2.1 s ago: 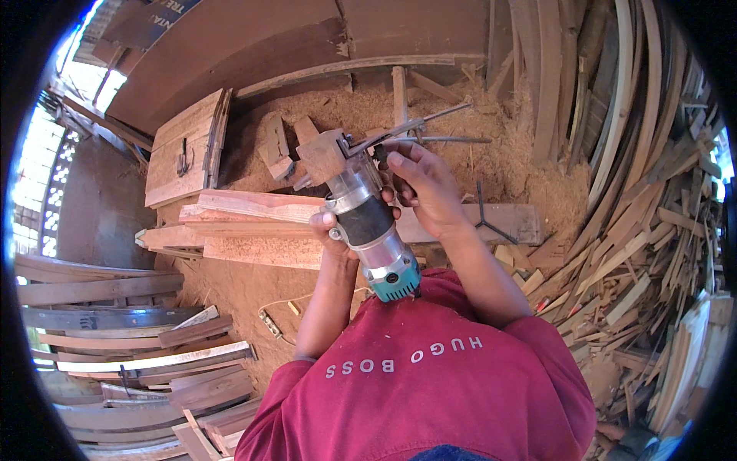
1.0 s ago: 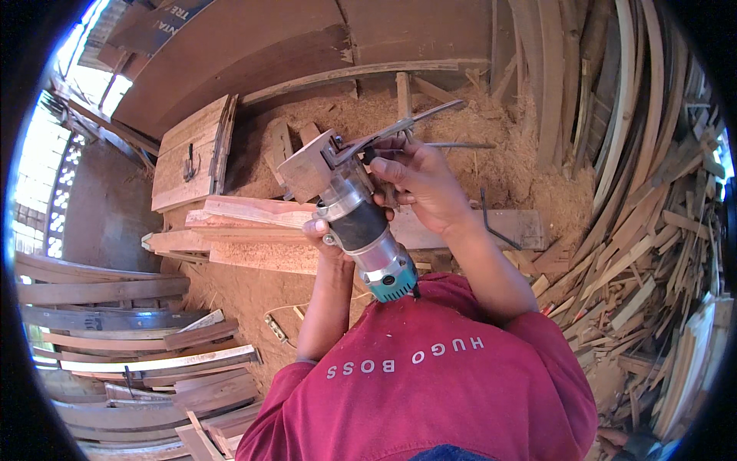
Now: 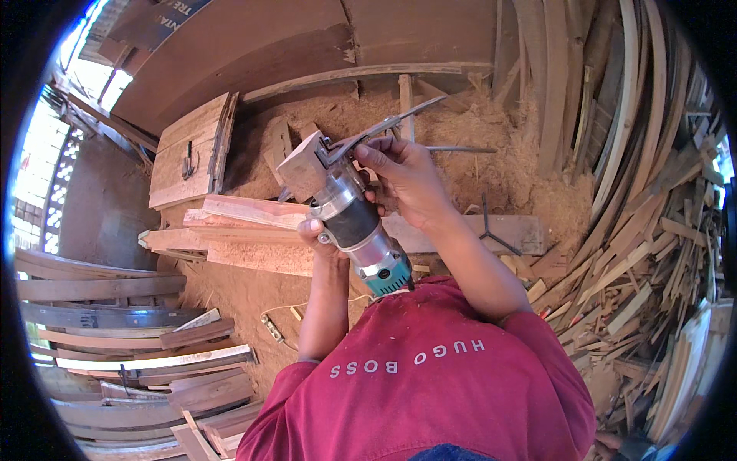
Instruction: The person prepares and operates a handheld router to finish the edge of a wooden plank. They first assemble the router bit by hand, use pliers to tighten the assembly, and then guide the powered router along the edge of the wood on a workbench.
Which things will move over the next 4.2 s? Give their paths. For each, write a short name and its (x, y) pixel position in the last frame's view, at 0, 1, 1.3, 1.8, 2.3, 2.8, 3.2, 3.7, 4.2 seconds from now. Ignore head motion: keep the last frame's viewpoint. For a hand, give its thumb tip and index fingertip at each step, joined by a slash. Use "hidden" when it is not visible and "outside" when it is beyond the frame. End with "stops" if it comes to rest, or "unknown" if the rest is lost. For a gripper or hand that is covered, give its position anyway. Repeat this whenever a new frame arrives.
teal and silver handheld router with edge guide: (352, 221) (345, 231) (343, 225) (344, 227) (345, 228) (341, 228) (343, 231) stops
black knob screw: (356, 153) (344, 159) (338, 155) (343, 157) (343, 158) (340, 159) (344, 160) (339, 162) (337, 163)
left hand: (315, 224)/(355, 168) (302, 243)/(336, 176) (300, 236)/(330, 169) (302, 236)/(333, 170) (305, 239)/(338, 175) (301, 240)/(334, 172) (304, 243)/(338, 177) stops
right hand: (361, 160)/(363, 153) (346, 164)/(347, 157) (345, 153)/(345, 153) (357, 157)/(362, 143) (357, 152)/(361, 142) (356, 157)/(360, 144) (358, 156)/(361, 144) (349, 164)/(356, 145) (347, 168)/(356, 148)

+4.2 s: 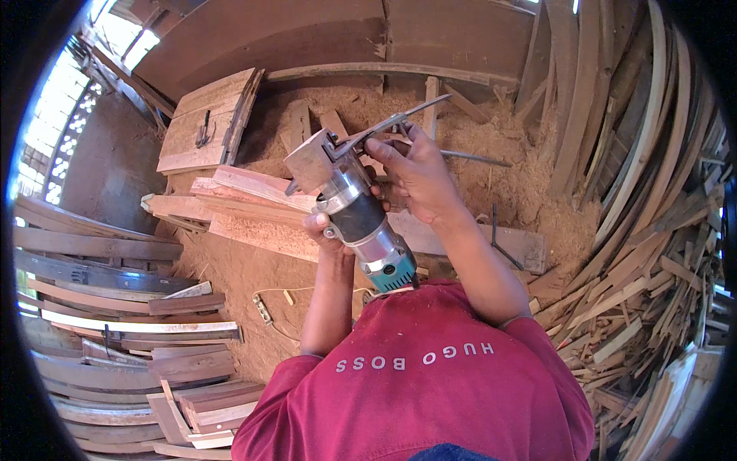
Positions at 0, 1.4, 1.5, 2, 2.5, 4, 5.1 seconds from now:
teal and silver handheld router with edge guide: (358, 217) (355, 219) (355, 218) (354, 217) (355, 219) (352, 219) (321, 217)
black knob screw: (363, 146) (359, 150) (365, 147) (364, 148) (358, 150) (357, 159) (537, 183)
left hand: (319, 219)/(358, 166) (315, 224)/(353, 164) (314, 224)/(351, 164) (314, 223)/(352, 165) (313, 222)/(351, 167) (312, 225)/(351, 166) (287, 231)/(307, 160)
right hand: (373, 152)/(383, 135) (370, 155)/(378, 135) (371, 154)/(379, 133) (372, 152)/(381, 129) (368, 154)/(378, 135) (368, 161)/(365, 150) (545, 194)/(533, 162)

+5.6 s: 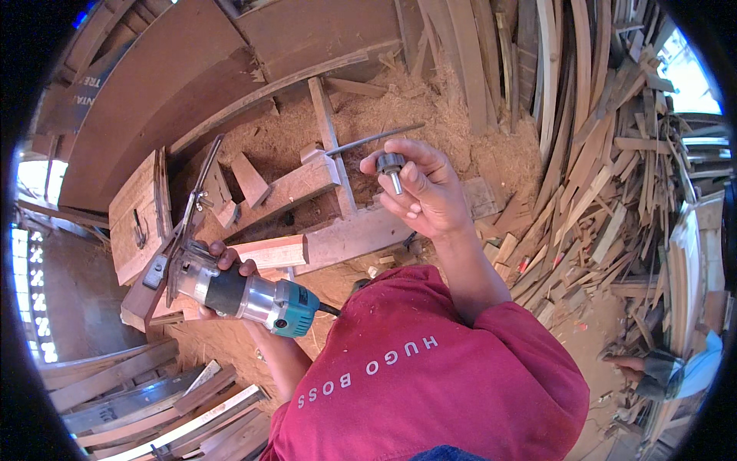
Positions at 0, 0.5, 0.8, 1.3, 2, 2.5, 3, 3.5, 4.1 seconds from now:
teal and silver handheld router with edge guide: (226, 292) (220, 294) (219, 292) (226, 293) (254, 308) (258, 306) (247, 307) (250, 296) (252, 309)
black knob screw: (391, 166) (458, 192) (458, 205) (466, 205) (451, 210) stops
small metal bolt: hidden hidden hidden hidden hidden hidden (396, 242) (336, 233) (239, 260)
left hand: (204, 320)/(193, 244) (202, 321)/(192, 246) (201, 321)/(192, 247) (209, 325)/(198, 241) (227, 326)/(228, 241) (224, 325)/(225, 247) (220, 332)/(219, 251) (219, 320)/(217, 241) (218, 324)/(221, 255)
right hand: (414, 169)/(387, 140) (453, 188)/(455, 185) (456, 207)/(463, 205) (466, 192)/(466, 191) (240, 229)/(229, 218) (269, 224)/(252, 219) (391, 238)/(387, 237) (341, 226)/(336, 226) (251, 263)/(238, 250)

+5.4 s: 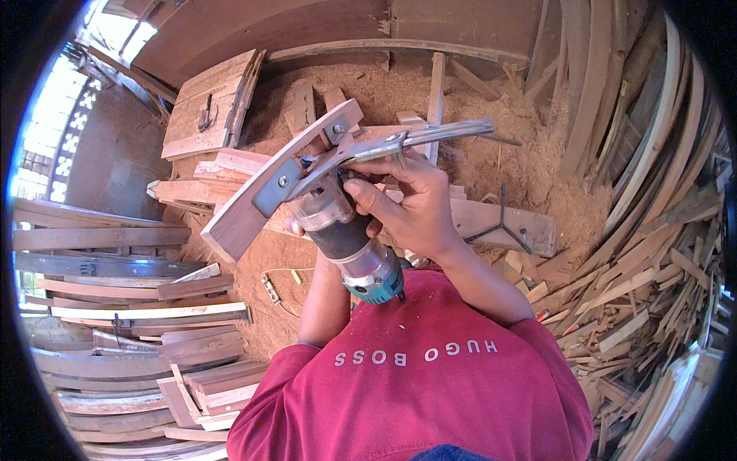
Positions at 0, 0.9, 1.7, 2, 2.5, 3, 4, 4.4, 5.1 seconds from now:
teal and silver handheld router with edge guide: (340, 235) (345, 219) (354, 217) stops
small metal bolt: (344, 176) (351, 155) (367, 154) (367, 154) hidden hidden hidden hidden (371, 157)
left hand: (282, 236)/(342, 149) (293, 202)/(347, 146) (296, 215)/(353, 142) (300, 214)/(357, 143) (323, 209)/(346, 149) (296, 218)/(353, 155) (308, 219)/(353, 158) stops
right hand: (351, 185)/(352, 167) (359, 171)/(366, 158) (367, 157)/(373, 151) (369, 159)/(372, 162) (374, 163)/(375, 155) (370, 164)/(370, 156) (371, 163)/(371, 163) (370, 162)/(371, 161) (373, 161)/(370, 157)

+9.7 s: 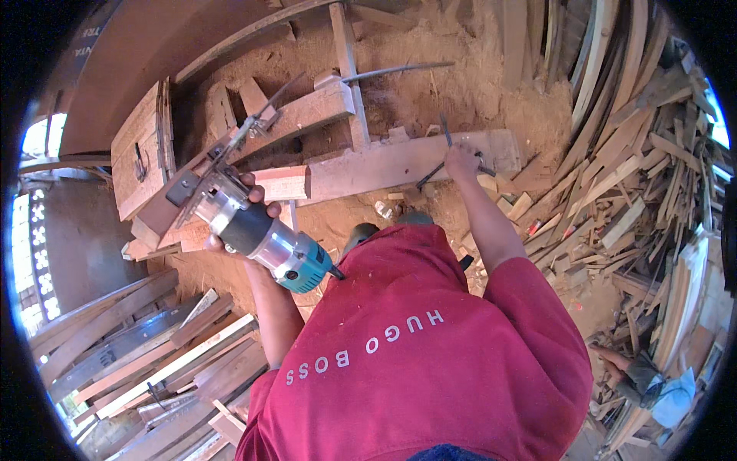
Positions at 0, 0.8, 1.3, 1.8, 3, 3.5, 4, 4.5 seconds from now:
teal and silver handheld router with edge guide: (245, 228) (260, 227) (267, 230) (266, 224) (244, 240) (232, 291) (275, 350) (289, 413)
black Y-shaped socket wrench: (454, 158) (452, 136) (410, 124) (395, 104) (464, 150) (446, 160) (451, 148) hidden
left hand: (211, 247)/(227, 173) (219, 240)/(242, 169) (223, 239)/(253, 169) (221, 233)/(255, 162) (212, 263)/(222, 192) (219, 310)/(223, 267) (271, 368)/(270, 335) (295, 426)/(282, 406)
right hand: (449, 151)/(456, 148) (435, 121)/(449, 122) (383, 110)/(407, 116) (371, 92)/(387, 90) (453, 138)/(457, 143) (435, 157)/(441, 146) (439, 152)/(447, 137) (368, 239)/(368, 232)

